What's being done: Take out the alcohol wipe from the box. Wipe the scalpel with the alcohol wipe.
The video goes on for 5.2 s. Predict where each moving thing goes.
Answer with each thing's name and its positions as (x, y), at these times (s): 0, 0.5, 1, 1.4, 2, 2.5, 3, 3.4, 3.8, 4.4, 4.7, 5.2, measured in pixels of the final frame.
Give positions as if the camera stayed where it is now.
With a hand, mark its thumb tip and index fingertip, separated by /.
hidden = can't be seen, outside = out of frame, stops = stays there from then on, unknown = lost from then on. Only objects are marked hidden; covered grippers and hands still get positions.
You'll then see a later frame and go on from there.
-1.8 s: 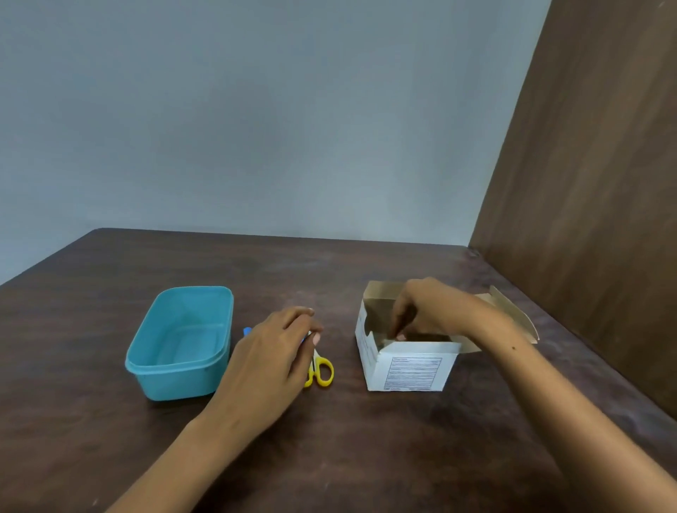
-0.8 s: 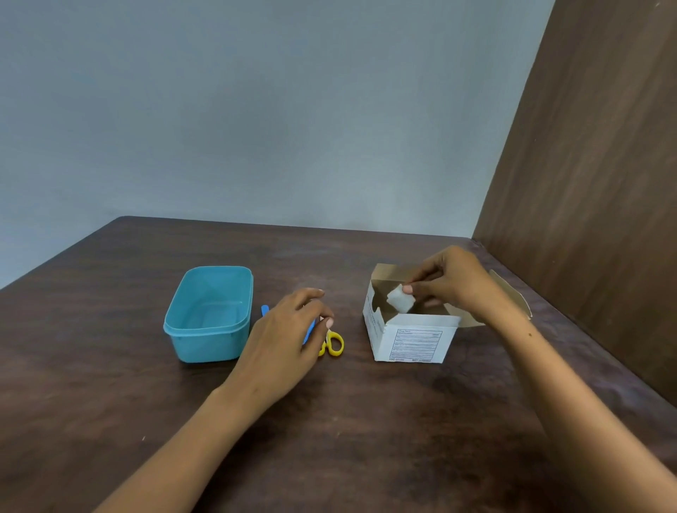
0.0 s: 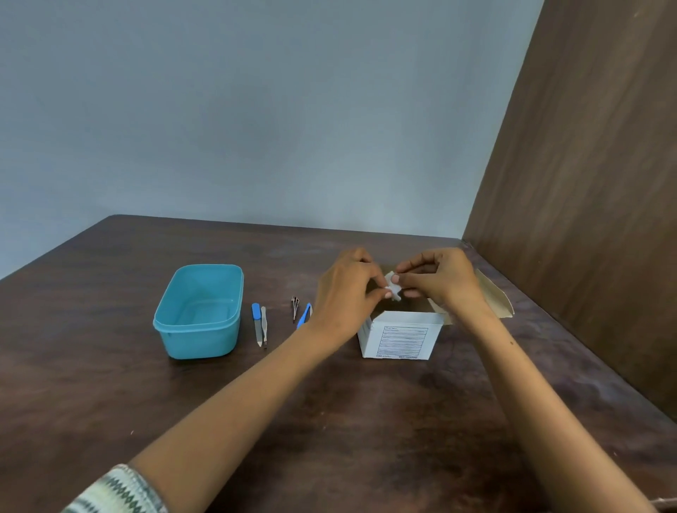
small white alcohol wipe: (392, 286) (403, 273) (316, 284) (297, 311) (304, 310) (300, 314) (304, 308) (315, 288) (308, 289) (324, 280) (335, 265) (296, 293)
blue-handled scalpel: (257, 323) (257, 323) (257, 323) (257, 323) (256, 317) (268, 330) (273, 318) (301, 300) (300, 298) (313, 288) (315, 291) (304, 290)
left hand: (393, 288)/(385, 284) (373, 282)/(378, 279) (281, 326)/(294, 297) (254, 332)/(270, 316) (262, 329)/(276, 320) (258, 337)/(268, 331) (253, 320)/(270, 301) (294, 305)/(287, 289) (292, 303)/(283, 285) (295, 308)/(296, 296) (301, 312)/(291, 301) (294, 309)/(286, 296)
right hand: (394, 281)/(399, 274) (410, 270)/(410, 265) (324, 283)/(320, 278) (306, 309)/(303, 304) (314, 308)/(308, 303) (310, 312)/(306, 306) (317, 307)/(310, 302) (324, 286)/(322, 285) (310, 289)/(326, 261) (326, 278)/(336, 262) (340, 267)/(348, 251) (302, 302)/(294, 295)

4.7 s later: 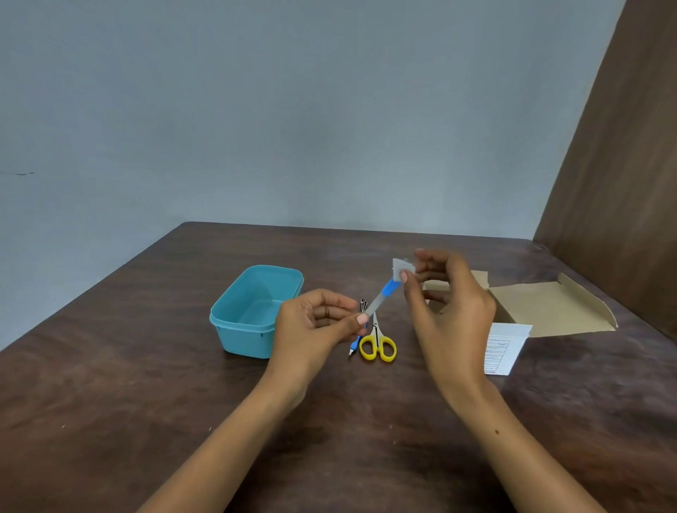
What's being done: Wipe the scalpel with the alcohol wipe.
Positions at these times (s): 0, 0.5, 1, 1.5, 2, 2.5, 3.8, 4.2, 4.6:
small white alcohol wipe: (403, 270) (361, 299) (369, 297) (368, 295) (368, 291) (370, 288) (374, 294) (388, 288) (394, 277)
blue-handled scalpel: (381, 297) (369, 295) (375, 293) (370, 293) (367, 293) (369, 290) (362, 295) stops
left hand: (366, 318)/(356, 307) (359, 316)/(350, 301) (362, 315)/(353, 301) (361, 313)/(353, 301) (360, 311)/(352, 299) (358, 310)/(349, 297) (356, 304)/(352, 292) (358, 303)/(362, 297) (354, 304)/(359, 298)
right hand: (408, 272)/(417, 256) (367, 308)/(359, 301) (374, 298)/(369, 290) (375, 296)/(371, 289) (375, 294)/(370, 284) (378, 290)/(373, 279) (375, 290)/(374, 285) (390, 287)/(394, 276) (400, 277)/(401, 263)

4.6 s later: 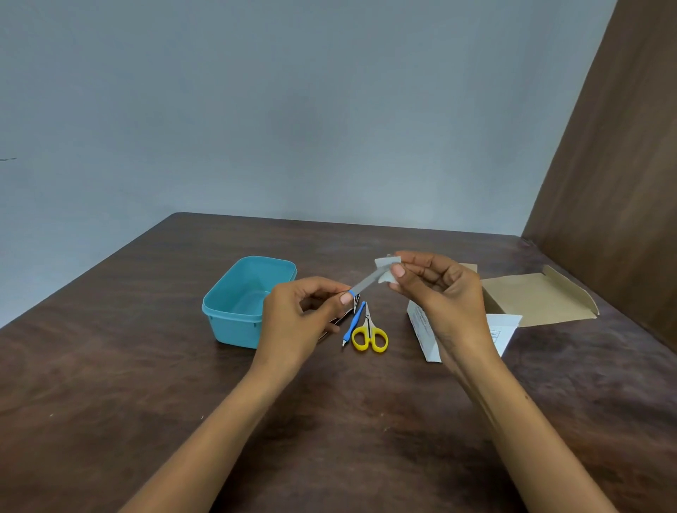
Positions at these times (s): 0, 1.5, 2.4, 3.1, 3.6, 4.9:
small white alcohol wipe: (388, 269) (371, 277) (391, 268) (357, 286) (350, 293) (360, 283)
left hand: (348, 295)/(353, 289) (355, 304)/(345, 295) (356, 308)/(345, 299) (350, 305)/(348, 285) stops
right hand: (393, 269)/(395, 255) (384, 285)/(381, 284) (409, 272)/(402, 270) (364, 295)/(363, 295) (358, 299)/(357, 299) (368, 295)/(365, 290)

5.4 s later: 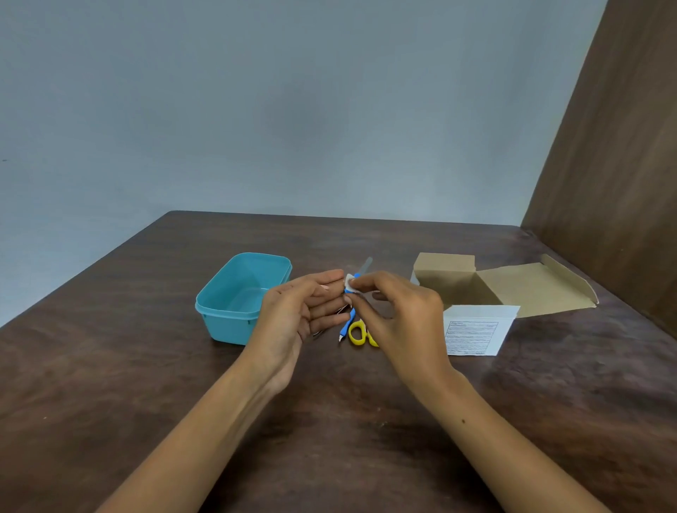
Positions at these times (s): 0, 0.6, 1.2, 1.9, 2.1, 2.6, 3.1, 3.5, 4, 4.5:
small white alcohol wipe: (350, 283) (377, 266) (358, 271) (371, 268) (368, 271) (357, 278) (366, 279) (378, 272) (363, 277) (344, 289)
blue-handled scalpel: (357, 276) (360, 285) (354, 288) (353, 288) (353, 287) (349, 287) (352, 294) (354, 297) (350, 304) (343, 298)
left hand: (325, 288)/(346, 274) (353, 295)/(354, 284) (351, 296)/(351, 287) (351, 294)/(361, 296) (352, 294)/(364, 296) (349, 294)/(360, 296) (352, 300)/(358, 303) (350, 303)/(354, 299) (350, 305)/(352, 298) (349, 303)/(349, 290)
right hand: (350, 292)/(355, 284) (385, 265)/(390, 251) (370, 283)/(361, 274) (380, 273)/(375, 265) (374, 275)/(373, 264) (363, 282)/(364, 268) (369, 282)/(369, 266) (382, 272)/(375, 260) (374, 291)/(361, 279) (361, 308)/(345, 295)

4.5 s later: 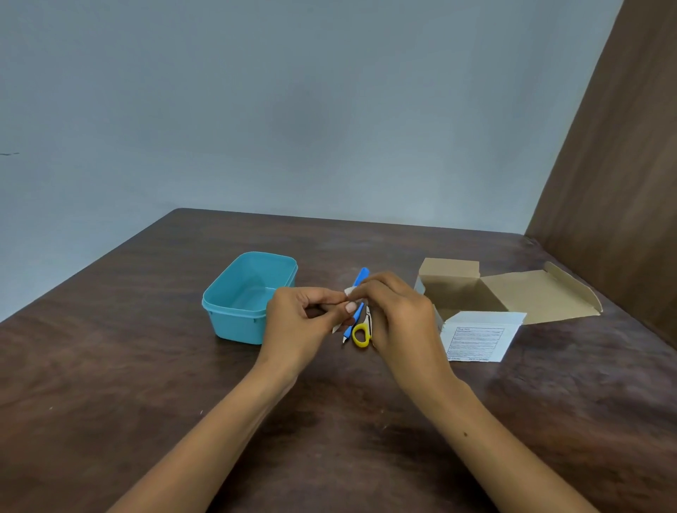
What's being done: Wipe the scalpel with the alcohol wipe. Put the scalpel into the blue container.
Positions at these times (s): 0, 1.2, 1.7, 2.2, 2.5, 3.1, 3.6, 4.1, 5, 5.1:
small white alcohol wipe: (350, 291) (366, 307) (352, 313) (360, 313) (365, 298) (373, 294) (339, 309) (340, 313) (380, 296) (378, 296)
blue-handled scalpel: (349, 299) (336, 269) (343, 274) (338, 269) (355, 284) (361, 286) (260, 274) (265, 292) (259, 309) (259, 309)
metal tweezers: hidden (327, 324) (327, 324) (327, 324) (327, 324) (327, 324) (327, 324) (327, 324) (343, 313) (341, 312)
left hand: (355, 305)/(354, 292) (343, 282)/(343, 274) (349, 285)/(350, 278) (345, 283)/(343, 274) (357, 298)/(359, 285) (358, 309)/(362, 288) (250, 292)/(254, 276) (255, 295)/(266, 283) (341, 322)/(344, 306) (342, 328)/(340, 313)
right hand: (366, 310)/(351, 297) (373, 303)/(378, 300) (359, 311)/(371, 290) (365, 306)/(376, 293) (366, 289)/(384, 283) (382, 283)/(395, 286) (345, 297)/(360, 303) (344, 304)/(355, 304) (384, 282)/(388, 279) (384, 286)/(387, 281)

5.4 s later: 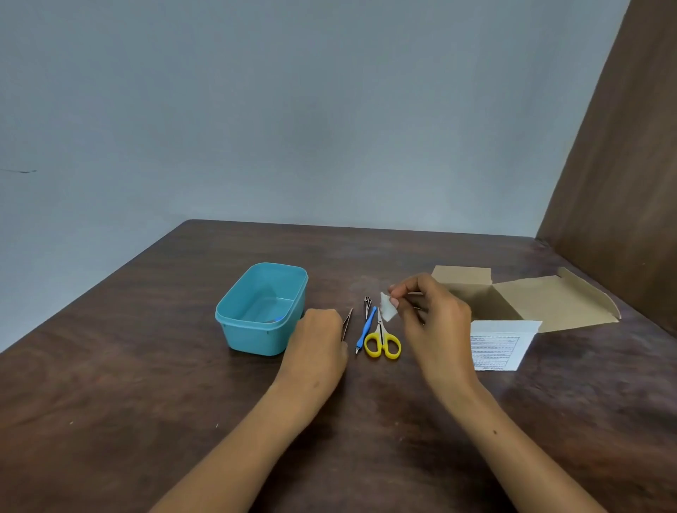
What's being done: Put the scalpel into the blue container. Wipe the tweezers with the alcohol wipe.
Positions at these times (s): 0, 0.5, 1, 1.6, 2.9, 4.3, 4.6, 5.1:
small white alcohol wipe: (388, 307) (390, 306) (396, 293) (368, 302) (389, 285) (397, 279) (385, 287) (378, 300)
metal tweezers: (347, 324) (359, 304) (380, 313) (366, 308) (385, 297) (388, 296) (390, 286) (390, 289)
left hand: (343, 333)/(338, 337) (349, 306)/(347, 315) (366, 307)/(373, 314) (358, 300)/(364, 303) (377, 319)/(377, 305) (369, 314)/(378, 299) (372, 312)/(371, 301) (369, 311)/(345, 307)
right hand: (399, 298)/(395, 297) (405, 302)/(387, 295) (401, 293)/(398, 284) (374, 306)/(372, 298) (393, 285)/(418, 279) (398, 279)/(440, 274) (385, 287)/(425, 277) (376, 303)/(416, 285)

